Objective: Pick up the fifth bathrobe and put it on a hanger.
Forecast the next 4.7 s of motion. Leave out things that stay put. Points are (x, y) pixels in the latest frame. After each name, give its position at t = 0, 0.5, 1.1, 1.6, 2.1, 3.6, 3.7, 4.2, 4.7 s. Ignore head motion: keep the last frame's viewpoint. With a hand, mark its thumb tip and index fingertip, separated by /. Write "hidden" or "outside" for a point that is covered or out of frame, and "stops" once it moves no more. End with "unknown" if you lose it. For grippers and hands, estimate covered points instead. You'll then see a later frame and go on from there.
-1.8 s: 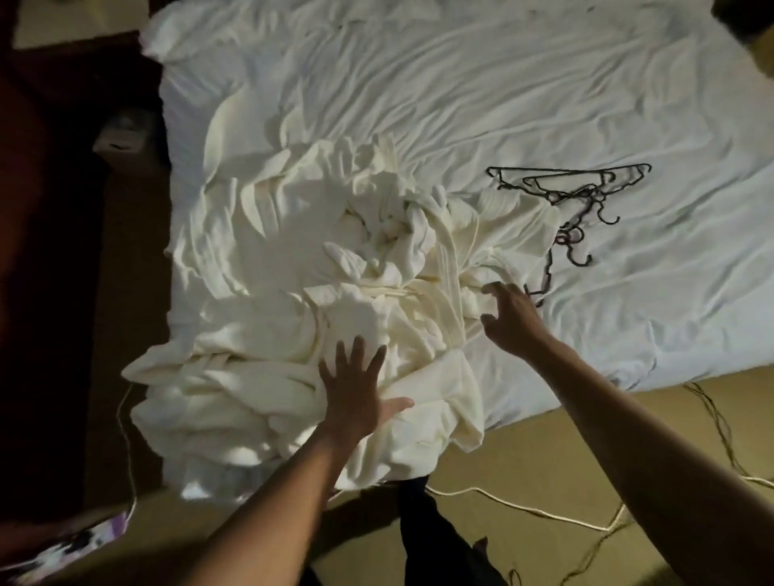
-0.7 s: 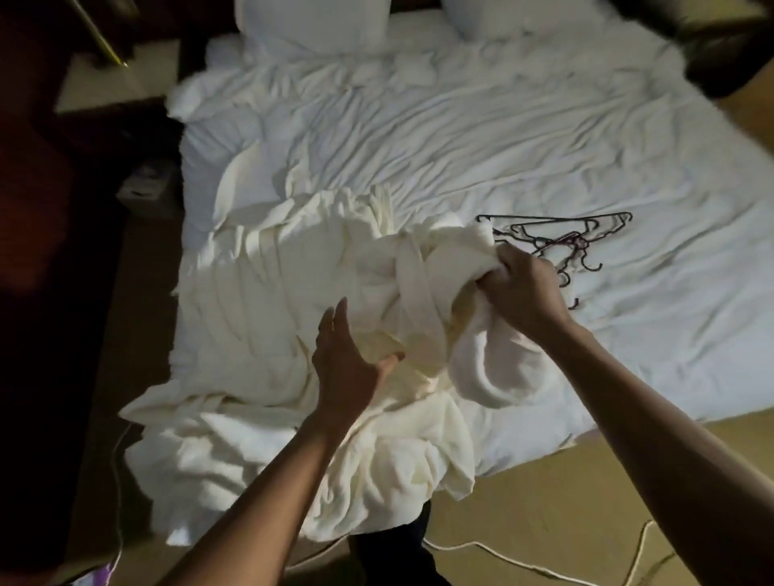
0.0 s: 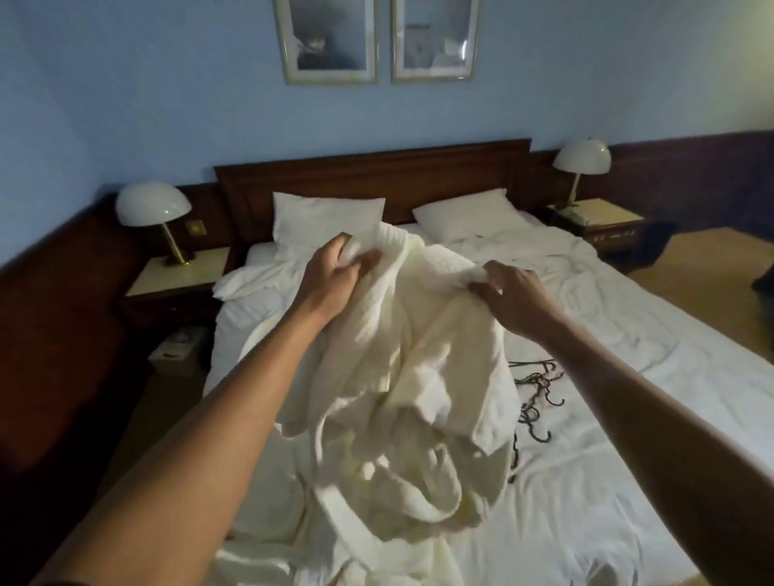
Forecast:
white bathrobe with belt: (411, 387) (473, 317) (451, 355) (429, 338) (464, 343) (432, 339) (425, 341) (410, 332) (390, 366)
left hand: (381, 250)/(369, 259) (418, 272)/(396, 264) (389, 248)/(396, 245) (271, 256)/(269, 255) (409, 265)/(404, 254) (386, 315)/(377, 301) (358, 276)/(355, 260) (352, 183)/(354, 197) (302, 264)/(295, 270)
right hand: (473, 280)/(486, 287) (472, 212)/(485, 231) (464, 296)/(453, 264) (475, 197)/(486, 219) (446, 204)/(458, 224) (462, 214)/(463, 222) (468, 237)/(475, 248) (421, 266)/(425, 235) (472, 242)/(468, 235)

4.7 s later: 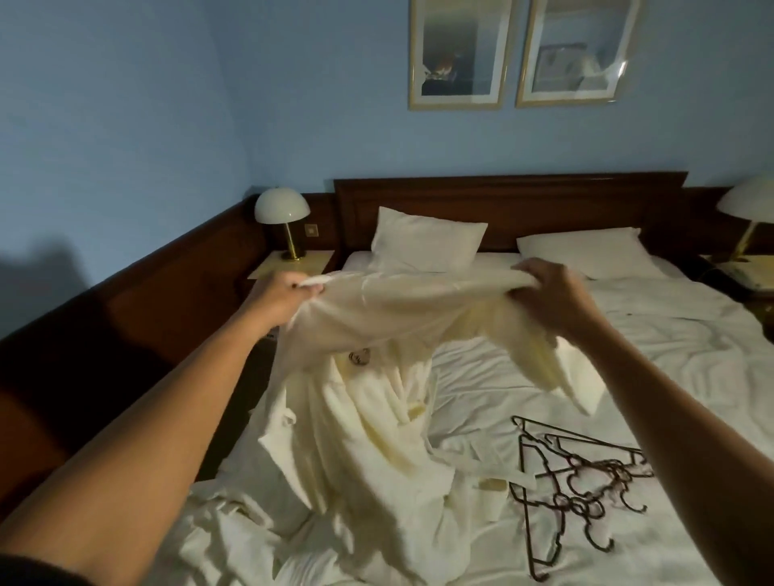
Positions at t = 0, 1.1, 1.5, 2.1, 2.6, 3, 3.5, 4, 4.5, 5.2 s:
white bathrobe with belt: (393, 405) (422, 416) (434, 422) (508, 427) (485, 443) (486, 450) (455, 480) (477, 498) (502, 494) (499, 491)
dark red plastic hanger: (599, 465) (599, 465) (599, 465) (599, 465) (599, 465) (599, 465) (599, 465) (599, 465) (599, 465) (591, 382)
left hand: (326, 285)/(322, 290) (351, 271)/(359, 271) (437, 307)/(427, 271) (504, 343)/(498, 318) (495, 297)/(481, 284) (447, 357)/(436, 346) (437, 399)/(433, 403) (446, 459)/(441, 457) (481, 486)/(474, 476) (471, 475)/(475, 462)
right hand: (510, 293)/(505, 285) (523, 306)/(533, 298) (465, 303)/(477, 323) (532, 244)/(517, 278) (512, 337)/(514, 304) (507, 321)/(513, 342) (486, 379)/(488, 388) (541, 483)/(537, 472) (599, 507)/(589, 495) (601, 483)/(596, 477)

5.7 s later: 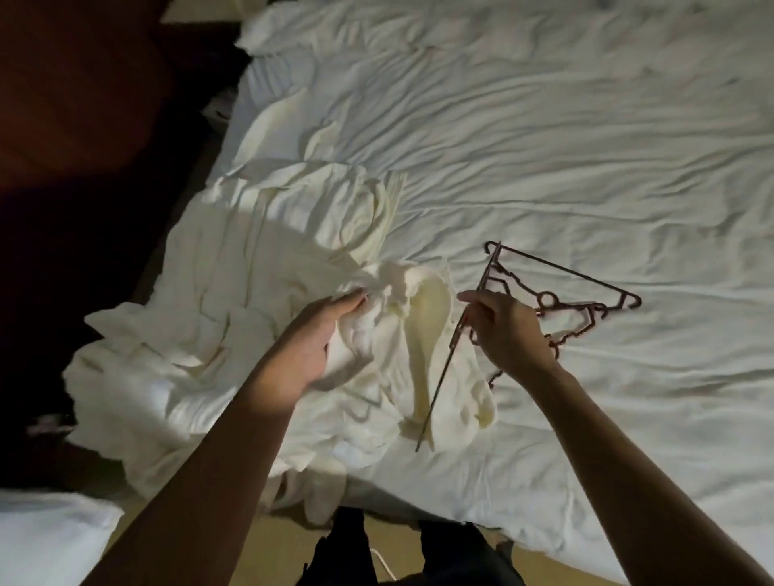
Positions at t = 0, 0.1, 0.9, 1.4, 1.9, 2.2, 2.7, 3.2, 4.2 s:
white bathrobe with belt: (393, 362) (381, 373) (319, 403) (322, 391) (337, 314) (363, 223) (287, 154) (246, 184) outside
dark red plastic hanger: (463, 332) (388, 364) hidden hidden hidden hidden hidden hidden hidden
left hand: (370, 295)/(375, 294) (355, 288)/(364, 285) (306, 221)/(332, 207) (337, 225)/(353, 169) (186, 83)/(283, 144) outside outside outside unknown
right hand: (475, 308)/(460, 297) (471, 318)/(448, 291) (411, 291)/(394, 304) (362, 165)/(390, 97) unknown

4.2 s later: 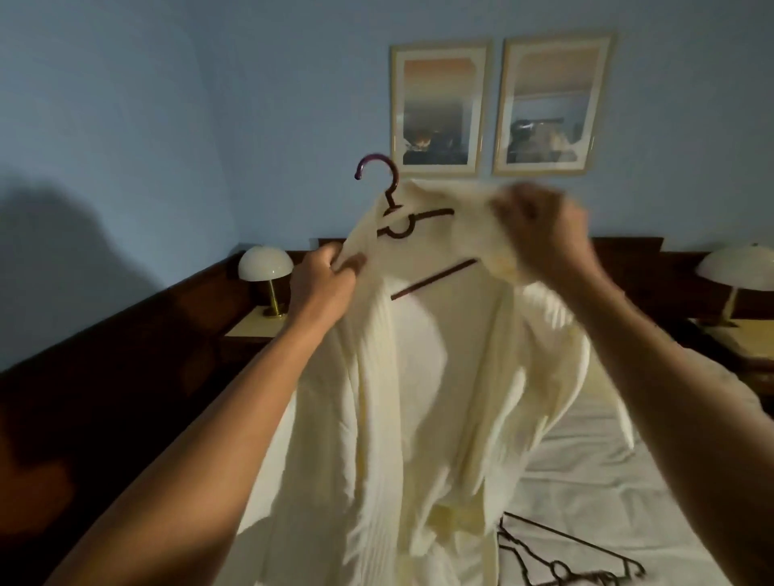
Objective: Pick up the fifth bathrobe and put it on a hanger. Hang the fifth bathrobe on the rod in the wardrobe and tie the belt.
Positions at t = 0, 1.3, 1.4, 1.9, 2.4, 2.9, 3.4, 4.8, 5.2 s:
white bathrobe with belt: (423, 387) (471, 306) (501, 299) (456, 391) outside hidden hidden hidden hidden
dark red plastic hanger: (411, 242) (442, 134) (473, 126) (470, 276) outside hidden hidden hidden hidden
left hand: (363, 252)/(357, 266) (534, 361)/(489, 316) (545, 349)/(497, 314) (396, 338)/(370, 283) unknown
right hand: (498, 203)/(490, 212) (502, 134)/(503, 169) (531, 137)/(529, 170) (510, 293)/(510, 305) (73, 330)/(104, 354) unknown

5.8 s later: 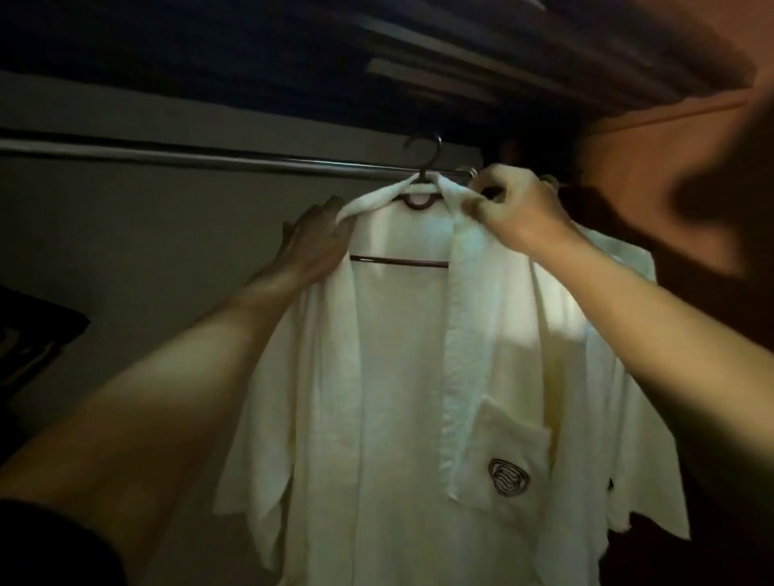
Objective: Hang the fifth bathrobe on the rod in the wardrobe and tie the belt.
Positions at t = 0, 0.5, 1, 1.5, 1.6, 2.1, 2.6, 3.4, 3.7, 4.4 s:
white bathrobe with belt: (411, 387) (430, 375) (420, 375) (411, 393) (409, 396) (404, 414) (387, 409) (397, 418) (391, 415) (398, 397)
dark red plastic hanger: (417, 217) (414, 245) (415, 243) (419, 246) (419, 246) (419, 246) (419, 246) (401, 242) (402, 239) (418, 245)
left hand: (349, 214)/(345, 214) (367, 257)/(358, 249) (378, 247)/(375, 238) (371, 237)/(365, 245) (382, 245)/(369, 232) (378, 307)/(380, 307) (374, 350)/(355, 314) (434, 299)/(432, 285) (423, 277)/(431, 281) (323, 304)/(321, 304)
right hand: (460, 194)/(469, 190) (459, 229)/(459, 224) (451, 243)/(438, 224) (492, 277)/(494, 255) (483, 275)/(483, 269) (446, 343)/(457, 339) (454, 394)/(451, 386) (514, 307)/(518, 323) (469, 280)/(465, 252) (509, 264)/(493, 243)

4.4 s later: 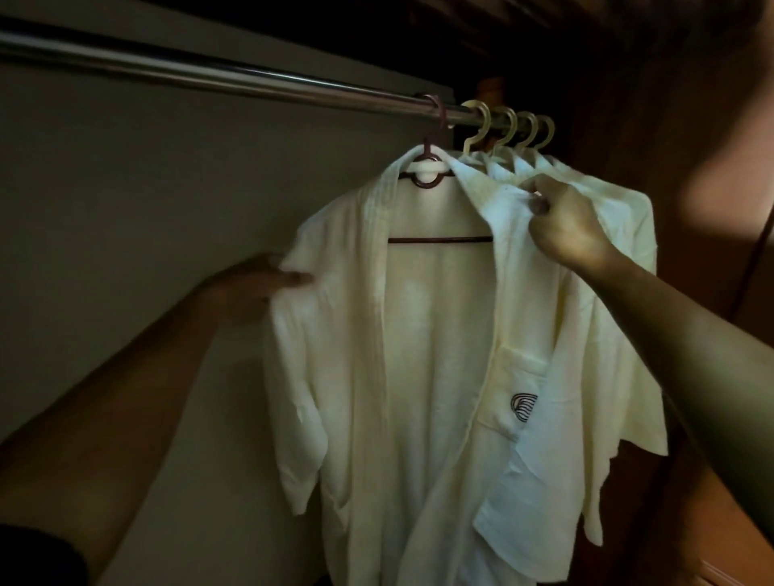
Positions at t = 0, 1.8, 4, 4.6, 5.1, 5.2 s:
white bathrobe with belt: (423, 375) (339, 419) (422, 412) (435, 384) (418, 379) (420, 386)
left hand: (316, 277)/(308, 277) (320, 556)/(295, 534) (481, 558)/(446, 520) (453, 486)/(444, 463) (382, 444)/(366, 420) (430, 439)/(405, 419)
right hand: (541, 214)/(519, 191) outside/(399, 550) outside (534, 515)/(547, 513) (506, 487)/(518, 483) (460, 500)/(473, 471)

